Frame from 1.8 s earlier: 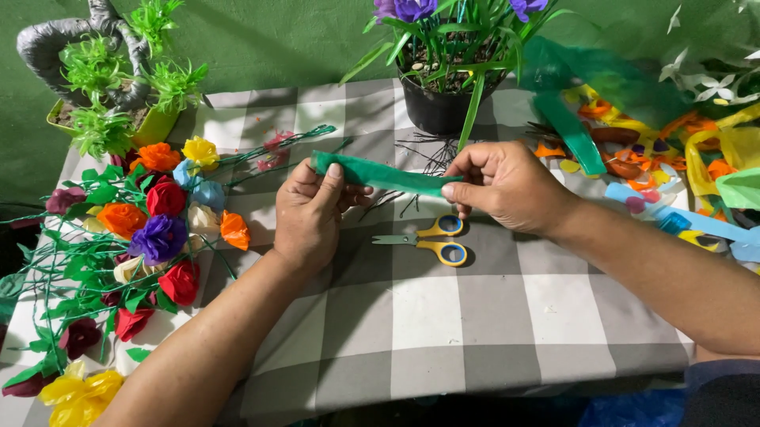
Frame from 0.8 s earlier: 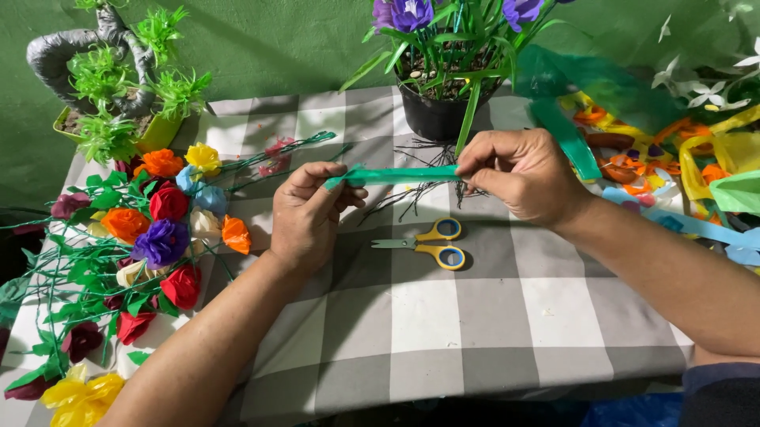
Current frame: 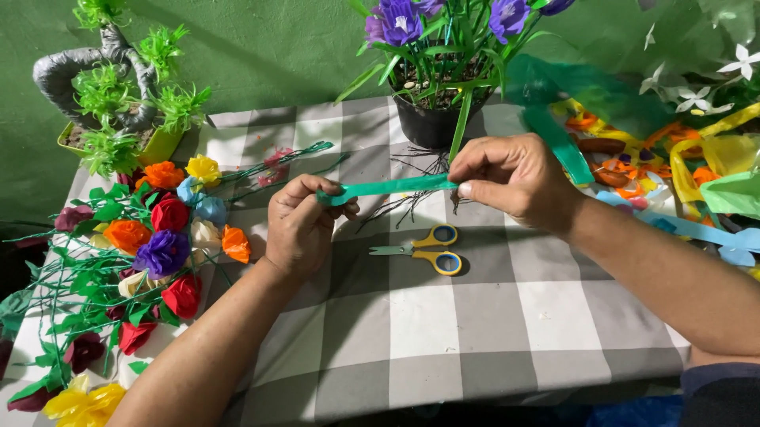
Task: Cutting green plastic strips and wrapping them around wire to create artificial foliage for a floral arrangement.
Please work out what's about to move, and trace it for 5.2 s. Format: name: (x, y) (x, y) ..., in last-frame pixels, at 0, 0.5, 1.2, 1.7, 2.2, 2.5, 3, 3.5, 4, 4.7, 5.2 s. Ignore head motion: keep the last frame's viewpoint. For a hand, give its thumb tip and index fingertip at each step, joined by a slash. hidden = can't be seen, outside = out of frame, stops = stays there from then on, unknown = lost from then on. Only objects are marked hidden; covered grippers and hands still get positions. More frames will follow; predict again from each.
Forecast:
green plastic strip: (388, 186) (389, 188) (397, 187) (375, 182) (359, 228) (360, 233) (367, 219) (367, 227) (368, 221) (373, 210) (379, 228)
left hand: (329, 196)/(333, 191) (351, 192)/(336, 183) (392, 232)/(372, 171) (365, 201)/(391, 212) (402, 243)/(383, 211) (393, 248)/(391, 215) (379, 228)/(373, 209) (369, 233)/(370, 217) (364, 227)/(365, 214) (331, 204)/(349, 202) (345, 220)/(363, 221)
right hand: (461, 187)/(455, 183) (449, 190)/(450, 178) (442, 192)/(441, 184) (442, 190)/(443, 183) (422, 228)/(421, 221) (427, 229)/(424, 224) (430, 225)/(427, 224) (429, 227)/(427, 224) (431, 226)/(429, 223) (428, 232)/(423, 221) (411, 251)/(409, 229)

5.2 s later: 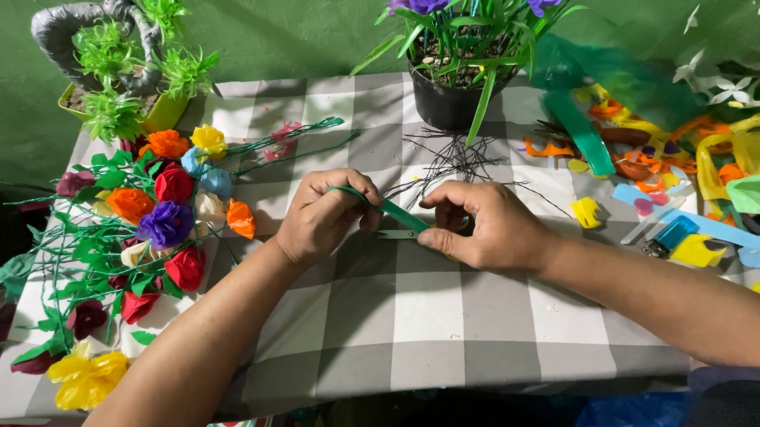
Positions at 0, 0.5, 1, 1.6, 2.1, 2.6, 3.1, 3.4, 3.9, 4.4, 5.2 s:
green plastic strip: (392, 210) (406, 224) (404, 213) (406, 214) (408, 214) (417, 216) (422, 227) (435, 246) (435, 248) (424, 225) (412, 216)
left hand: (356, 200)/(375, 202) (374, 213)/(398, 215) (369, 190)/(392, 182) (422, 229)/(414, 201) (397, 202)/(400, 197) (383, 195)/(392, 169) (378, 193)/(388, 186) (395, 210)/(406, 205) (393, 208)/(404, 195) (425, 219)/(428, 215) (392, 198)/(402, 196)
right hand: (424, 236)/(422, 213) (420, 235)/(421, 244) (430, 227)/(426, 241) (433, 227)/(431, 244) (434, 228)/(437, 243) (433, 222)/(433, 236) (433, 232)/(432, 245) (428, 217)/(435, 247) (424, 233)/(428, 251) (428, 229)/(432, 245) (428, 232)/(434, 243)

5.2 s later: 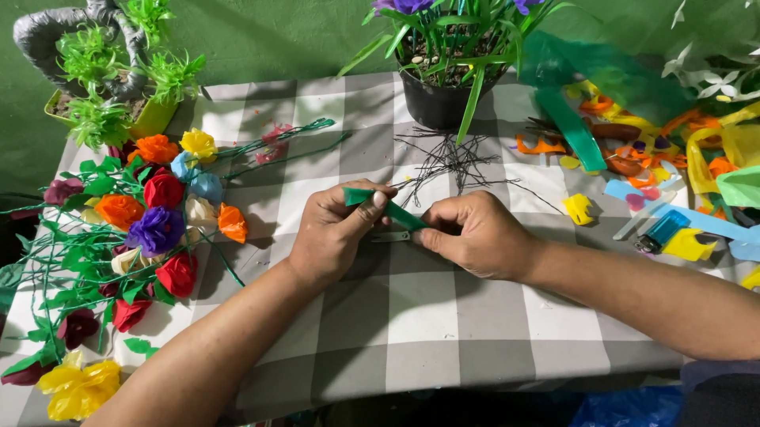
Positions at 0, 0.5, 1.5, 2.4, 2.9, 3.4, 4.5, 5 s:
green plastic strip: (404, 217) (392, 210) (365, 203) (323, 169) (319, 164) (313, 163) (326, 172) (325, 172)
yellow-handled scissors: (401, 236) (401, 236) (401, 236) (420, 239) (422, 239) (417, 233) (406, 242) (407, 246)
left hand: (383, 199)/(393, 197) (432, 241)/(430, 222) (408, 219)/(403, 205) (355, 172)/(361, 174) (343, 166)/(347, 168) (335, 164)/(341, 166) (356, 179)/(361, 184) (354, 177)/(359, 180)
right hand: (420, 232)/(427, 244) (415, 233)/(424, 244) (417, 224)/(415, 233) (463, 259)/(450, 231) (454, 246)/(453, 231) (454, 240)/(447, 233) (445, 270)/(425, 257) (445, 273)/(420, 259)

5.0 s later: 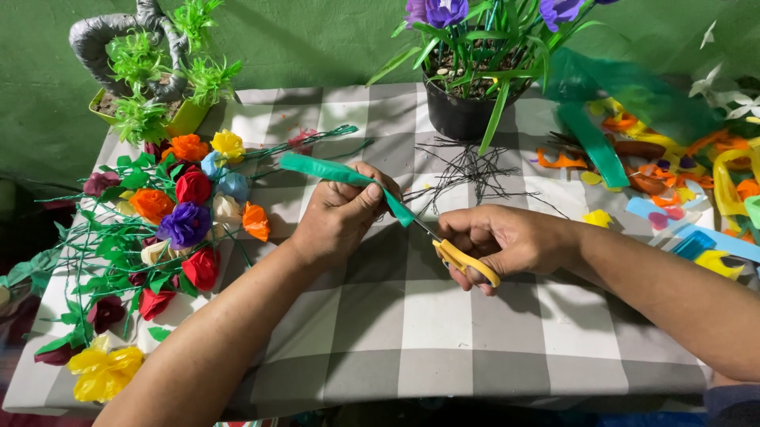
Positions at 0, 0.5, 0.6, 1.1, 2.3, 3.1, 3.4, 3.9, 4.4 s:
green plastic strip: (351, 177) (352, 180) (352, 179) (349, 178) (356, 184) (362, 191) (364, 194) (367, 199) (371, 202)
left hand: (379, 184)/(383, 186) (381, 185)/(383, 187) (381, 184)/(383, 186) (384, 180)/(384, 183) (389, 193)/(390, 196) (390, 202)/(392, 203) (396, 205)/(394, 208) (400, 214)/(396, 216) (401, 215)/(397, 218)

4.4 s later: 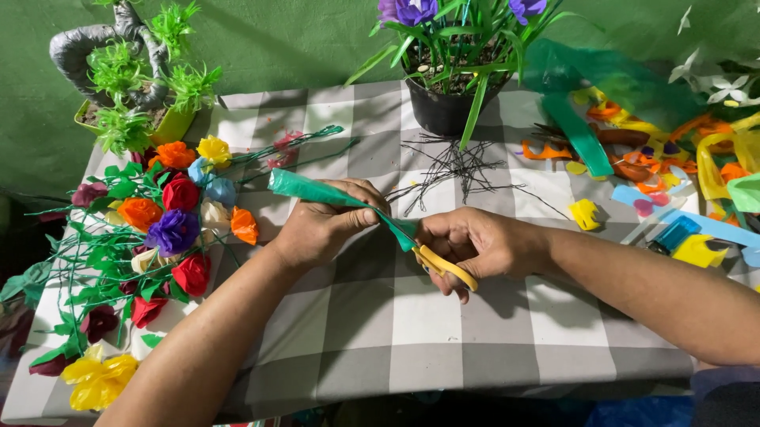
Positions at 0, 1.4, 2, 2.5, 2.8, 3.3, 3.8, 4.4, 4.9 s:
green plastic strip: (351, 202) (346, 200) (381, 219) (383, 213) (380, 211) (364, 210) (358, 202) (349, 195) (352, 196)
yellow-handled scissors: (427, 255) (437, 279) (441, 281) (441, 281) (441, 281) (441, 279) (448, 268) (461, 260) (453, 266)
left hand: (381, 213)/(378, 217) (382, 213)/(381, 215) (404, 233)/(405, 225) (392, 219)/(393, 215) (381, 212)/(386, 213) (359, 202)/(364, 202) (350, 196)/(355, 196) (337, 182)/(342, 182) (346, 187)/(348, 187)
right hand: (441, 284)/(416, 268) (454, 289)/(451, 266) (421, 245)/(431, 244) (425, 241)/(434, 248) (421, 257)/(427, 239) (471, 297)/(461, 267) (484, 283)/(477, 269) (499, 299)/(464, 281) (489, 316)/(457, 290)

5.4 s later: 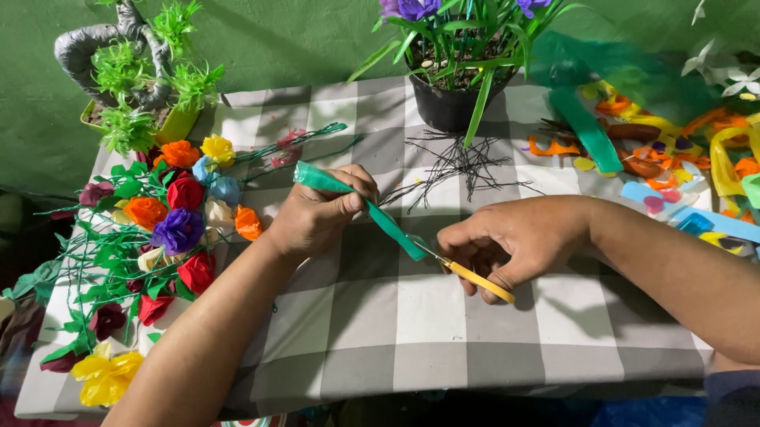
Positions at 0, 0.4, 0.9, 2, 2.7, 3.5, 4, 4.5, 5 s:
green plastic strip: (366, 204) (374, 212) (376, 216) (372, 218) (372, 216) (376, 219) (380, 221) (387, 225) (389, 226)
yellow-handled scissors: (455, 267) (449, 265) (444, 264) stops
left hand: (365, 202)/(366, 201) (376, 210)/(377, 208) (375, 215)/(375, 210) (369, 214)/(374, 212) (372, 208)/(373, 203) (377, 212)/(379, 208) (383, 217)/(385, 213) (389, 228)/(391, 222) (389, 231)/(388, 224)
right hand: (484, 313)/(457, 289) (470, 307)/(449, 286) (462, 303)/(446, 284) (457, 305)/(439, 285) (453, 301)/(436, 283) (452, 303)/(440, 287) stops

